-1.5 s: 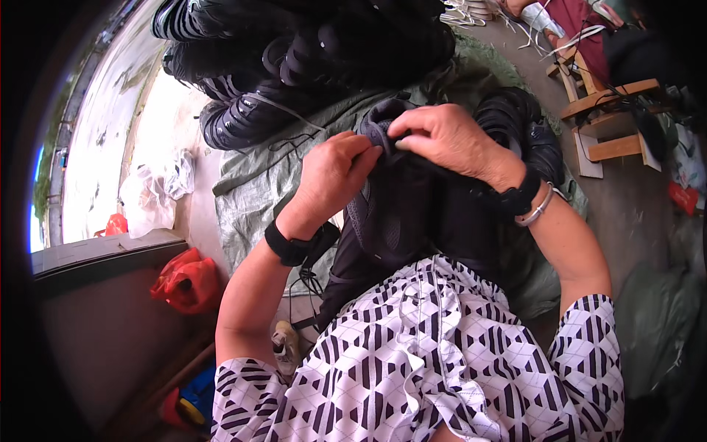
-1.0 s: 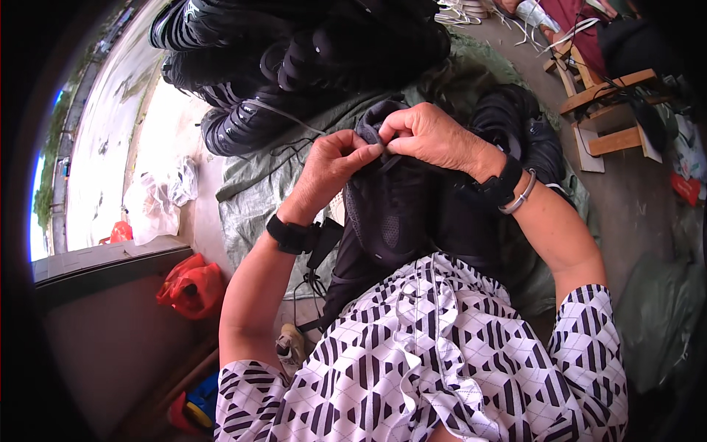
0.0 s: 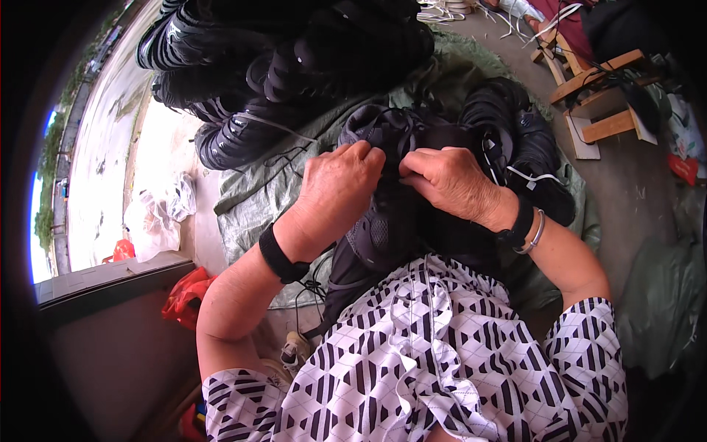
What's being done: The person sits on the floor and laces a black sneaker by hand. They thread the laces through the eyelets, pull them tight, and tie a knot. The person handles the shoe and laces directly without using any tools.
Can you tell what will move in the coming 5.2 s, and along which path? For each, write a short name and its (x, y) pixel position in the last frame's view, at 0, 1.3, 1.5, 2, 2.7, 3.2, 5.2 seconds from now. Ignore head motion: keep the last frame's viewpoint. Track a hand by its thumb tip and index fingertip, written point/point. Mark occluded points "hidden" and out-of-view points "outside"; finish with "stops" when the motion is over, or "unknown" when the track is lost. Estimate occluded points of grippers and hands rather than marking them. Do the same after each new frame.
black laced sneaker upper: (379, 193) (382, 188) (382, 188) (382, 188) (382, 188) (382, 188) (332, 198)
dark gray shoelace: (394, 168) (398, 203) (397, 168) (392, 171) (416, 162) (376, 164) (335, 177)
left hand: (372, 178)/(372, 171) (392, 232)/(387, 223) (348, 163)/(339, 156) (341, 200)/(341, 186) (404, 170)/(398, 165) (328, 162)/(323, 182) (298, 142)/(313, 134)
right hand: (409, 178)/(402, 164) (408, 218)/(413, 216) (435, 154)/(432, 152) (422, 174)/(427, 179) (429, 160)/(436, 180) (398, 174)/(408, 183) (373, 110)/(356, 119)

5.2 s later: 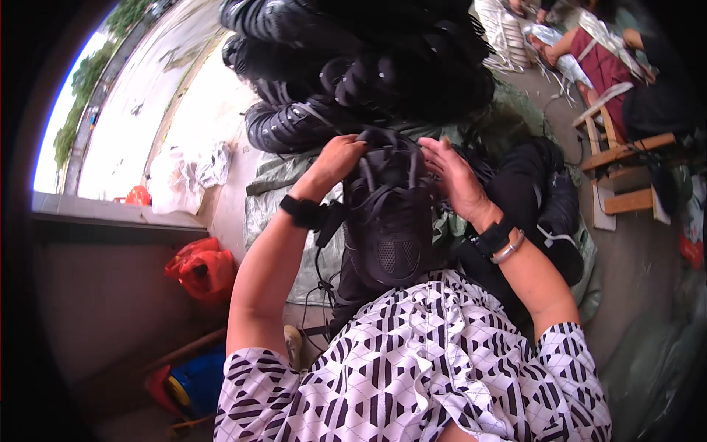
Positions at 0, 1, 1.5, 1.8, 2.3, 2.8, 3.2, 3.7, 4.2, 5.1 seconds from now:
black laced sneaker upper: (390, 208) (274, 202) (298, 172) (299, 176) (291, 173) stops
stack of black mesh sneaker uppers: (524, 201) (524, 201) (524, 201) (524, 201) (524, 201) (519, 199) (514, 198) (509, 197) (509, 193) (512, 187)
left hand: (366, 148)/(380, 145) (268, 229)/(274, 200) (282, 156)/(289, 162) (319, 162)/(306, 164) (338, 163)/(331, 161) (387, 208)/(386, 173) (400, 199)/(396, 171) (404, 197)/(400, 170) unknown
right hand: (446, 142)/(423, 144) (386, 168)/(379, 145) (545, 201)/(544, 193) (551, 197)/(547, 191) (545, 198)/(536, 194) (533, 209)/(541, 205) (525, 199)/(534, 191) (525, 191)/(529, 183) (524, 191)/(531, 180) (527, 164)/(528, 152)

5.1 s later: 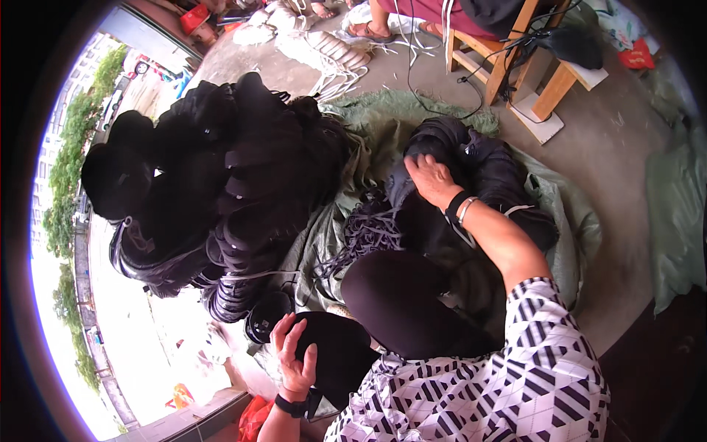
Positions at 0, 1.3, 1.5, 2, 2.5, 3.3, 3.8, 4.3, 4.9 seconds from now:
stack of black mesh sneaker uppers: (425, 204) (301, 366) (319, 343) (280, 321) (305, 335) (296, 349) (299, 343) (317, 321) (342, 340)
tied bundle of black sneaker uppers: (437, 137) (437, 137) (437, 137) (437, 137) (437, 137) (435, 172) (430, 206) (427, 206) (421, 225)
white tie cord: hidden hidden (406, 289) (473, 202) (466, 244) (466, 244) (466, 244) (466, 244) hidden
left hand: (316, 346)/(303, 322) (250, 385)/(274, 346) (255, 375)/(271, 350) (274, 363)/(259, 341) (289, 367)/(262, 351) (285, 371)/(260, 360) (287, 376)/(272, 364) (290, 351)/(278, 330) (325, 375)/(322, 349)
right hand: (420, 175)/(412, 162) (273, 378)/(219, 345) (293, 342)/(282, 329) (505, 280)/(517, 286) (451, 193)/(459, 160) (447, 143)/(455, 117) (432, 173)/(427, 153) (449, 224)/(449, 215) (324, 291)/(311, 278)

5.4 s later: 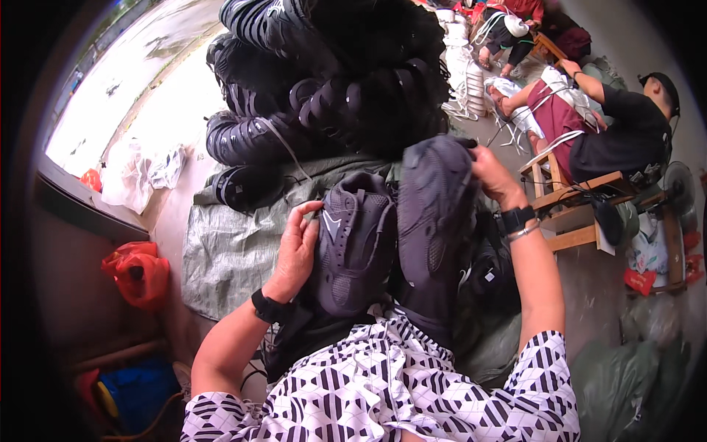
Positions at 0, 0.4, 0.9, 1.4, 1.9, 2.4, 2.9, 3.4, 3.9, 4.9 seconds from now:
stack of black mesh sneaker uppers: (359, 243) (361, 239) (360, 244) (374, 243) (377, 250) (386, 246) (380, 238) (380, 238) (380, 238) (378, 245)
dark gray shoelace: hidden hidden hidden hidden hidden hidden (432, 336) (417, 328) (428, 298) (404, 262)
left hand: (318, 223)/(322, 205) (312, 233)/(309, 210) (366, 213)/(369, 149) (384, 226)/(369, 169) (385, 228)/(372, 175) (386, 257)/(367, 196) (410, 321)/(434, 298) (356, 321)/(349, 328) (370, 303)/(370, 298) (389, 243)/(378, 178)
right hand: (452, 159)/(443, 145) (374, 172)/(366, 163) (401, 187)/(400, 169) (423, 226)/(423, 206) (426, 233)/(426, 213) (427, 307)/(433, 290) (447, 333)/(446, 336) (485, 307)/(485, 295) (458, 285)/(459, 257) (418, 210)/(415, 213)

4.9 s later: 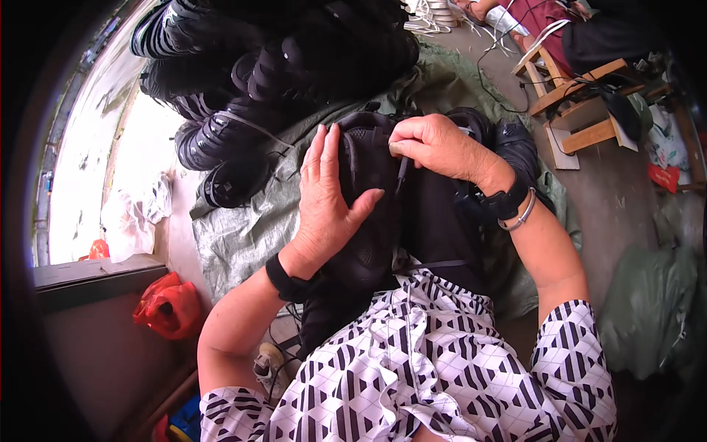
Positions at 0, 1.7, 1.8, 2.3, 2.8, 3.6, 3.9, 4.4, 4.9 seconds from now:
dark gray shoelace: (400, 210) (405, 259) (405, 260) (409, 264) (401, 274) (396, 276) (388, 228) (382, 224) (375, 210)
left hand: (375, 194)/(334, 127) (359, 204)/(330, 136) (359, 204)/(330, 138) (362, 202)/(330, 139) (359, 198)/(331, 141) (362, 199)/(331, 142) (360, 199)/(330, 144) (357, 207)/(350, 166) (360, 212)/(357, 206)
right hand: (396, 146)/(396, 150) (395, 208)/(395, 208) (395, 209)/(395, 209) (385, 203)/(385, 205) (394, 214)/(400, 207) (388, 210)/(392, 209) (389, 220)/(388, 209) (397, 225)/(380, 216) (391, 223)/(381, 213)

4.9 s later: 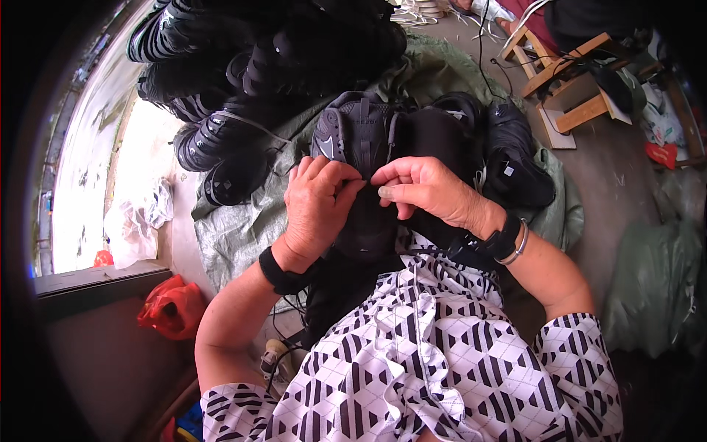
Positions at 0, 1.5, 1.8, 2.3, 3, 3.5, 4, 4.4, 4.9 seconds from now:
dark gray shoelace: (368, 182) (355, 190) (362, 186) (386, 153) (397, 193) (392, 195) (393, 187) (391, 189) (390, 193)
left hand: (354, 187)/(350, 180) (116, 232)/(118, 223) (282, 149)/(303, 153) (381, 151)/(382, 146) (378, 176)/(376, 183) (376, 176)/(374, 181) (384, 175)/(382, 178) (381, 175)/(382, 180) (378, 179)/(378, 170)
right hand: (385, 192)/(375, 186) (591, 139)/(581, 134) (455, 125)/(462, 136) (426, 137)/(418, 125) (404, 199)/(404, 197) (398, 200)/(400, 196) (398, 191)/(406, 196) (396, 192)/(395, 198) (393, 193)/(393, 196)

